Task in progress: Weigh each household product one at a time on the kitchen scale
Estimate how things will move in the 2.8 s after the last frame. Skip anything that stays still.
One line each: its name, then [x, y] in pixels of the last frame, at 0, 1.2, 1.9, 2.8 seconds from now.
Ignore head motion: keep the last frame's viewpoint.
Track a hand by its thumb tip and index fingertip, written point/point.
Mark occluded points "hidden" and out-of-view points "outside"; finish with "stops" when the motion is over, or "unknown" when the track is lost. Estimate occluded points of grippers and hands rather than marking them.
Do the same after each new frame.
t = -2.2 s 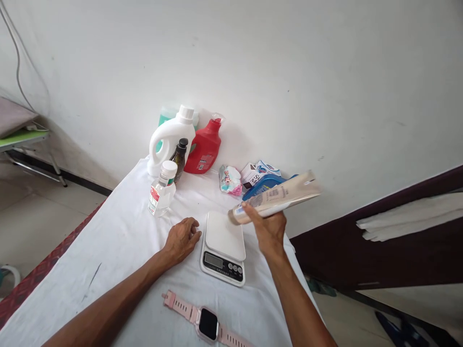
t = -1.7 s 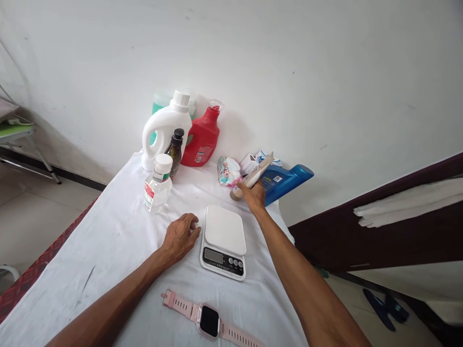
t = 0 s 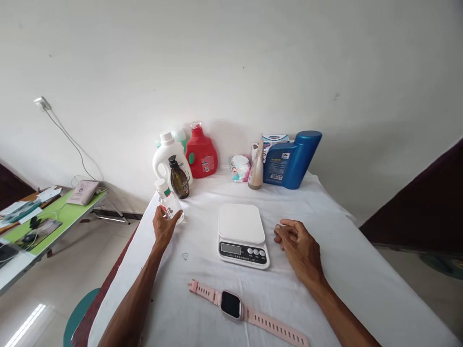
clear bottle with white cap: [169, 201] [238, 199] [238, 199] [278, 181]
left hand: [181, 212]/[170, 212] [226, 213]/[216, 199] [204, 212]/[206, 215] [207, 214]/[208, 215]
right hand: [276, 226]/[279, 224] [279, 225]/[280, 225] [274, 223]/[279, 225] [261, 184]/[282, 175]

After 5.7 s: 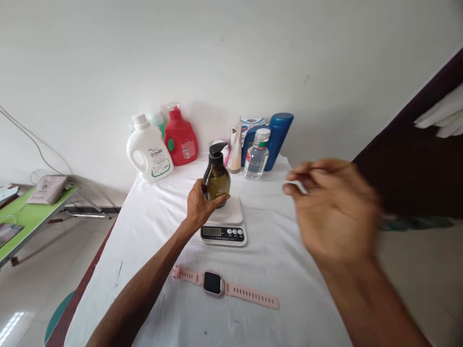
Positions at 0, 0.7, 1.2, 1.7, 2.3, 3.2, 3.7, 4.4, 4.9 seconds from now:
dark olive pump bottle: [216, 178] [217, 180] [217, 180] [220, 169] [244, 156] stops
white detergent jug: [150, 152] [150, 152] [150, 152] [150, 152] [150, 152] [150, 152] [142, 173] [203, 168] [211, 167]
left hand: [227, 197]/[210, 188] [189, 195]/[190, 199] [203, 197]/[193, 187] [234, 180]/[220, 172] [250, 170]/[237, 162] [140, 147]/[137, 157] [136, 167]/[130, 181] [196, 166]/[181, 186] [203, 169]/[191, 187]

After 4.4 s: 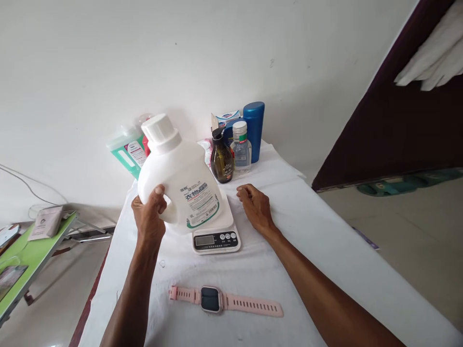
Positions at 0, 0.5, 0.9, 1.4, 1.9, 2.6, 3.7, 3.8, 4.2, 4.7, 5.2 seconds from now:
white detergent jug: [179, 179] [186, 177] [188, 177] [188, 177] [188, 177] [184, 181] [248, 150] [258, 148] [250, 146] stops
red detergent jug: [146, 146] [146, 146] [146, 146] [146, 146] [146, 146] [146, 146] [146, 146] [146, 146] [146, 146] [162, 148] [152, 162]
left hand: [161, 184]/[153, 206] [169, 185]/[165, 204] [149, 209]/[162, 215] [159, 215]/[167, 224] [157, 216]/[166, 224] [173, 180]/[166, 201] [250, 141]/[238, 152] [250, 142]/[239, 152] [160, 166]/[151, 167] [155, 147]/[151, 156] [150, 160]/[148, 172]
right hand: [240, 189]/[236, 194] [240, 190]/[236, 194] [238, 192]/[235, 195] [237, 193]/[234, 195] [238, 194]/[235, 196] [266, 227]/[264, 236] [267, 225]/[266, 236] [266, 226]/[265, 236] [257, 227]/[260, 236] [257, 223]/[260, 233] [259, 222]/[261, 233]

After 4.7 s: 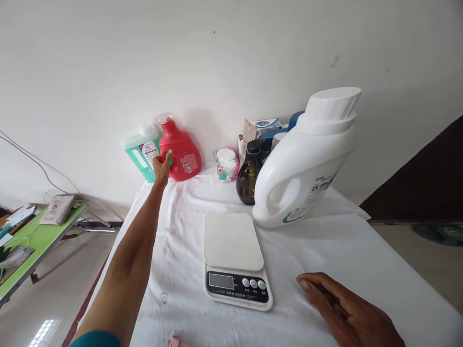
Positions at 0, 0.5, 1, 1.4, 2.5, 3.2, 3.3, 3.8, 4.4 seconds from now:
red detergent jug: [179, 153] [165, 170] [138, 213] [205, 214] [212, 212] stops
left hand: [171, 150]/[165, 159] [164, 166]/[160, 179] [124, 214]/[109, 239] [191, 216]/[171, 236] [176, 238]/[182, 251] [185, 242]/[184, 248] [185, 243]/[183, 250] [186, 246]/[183, 252] [188, 252]/[183, 252]
right hand: [302, 281]/[301, 292] [305, 280]/[304, 294] [302, 282]/[303, 297] [310, 287]/[311, 304] [300, 289]/[303, 298] unknown

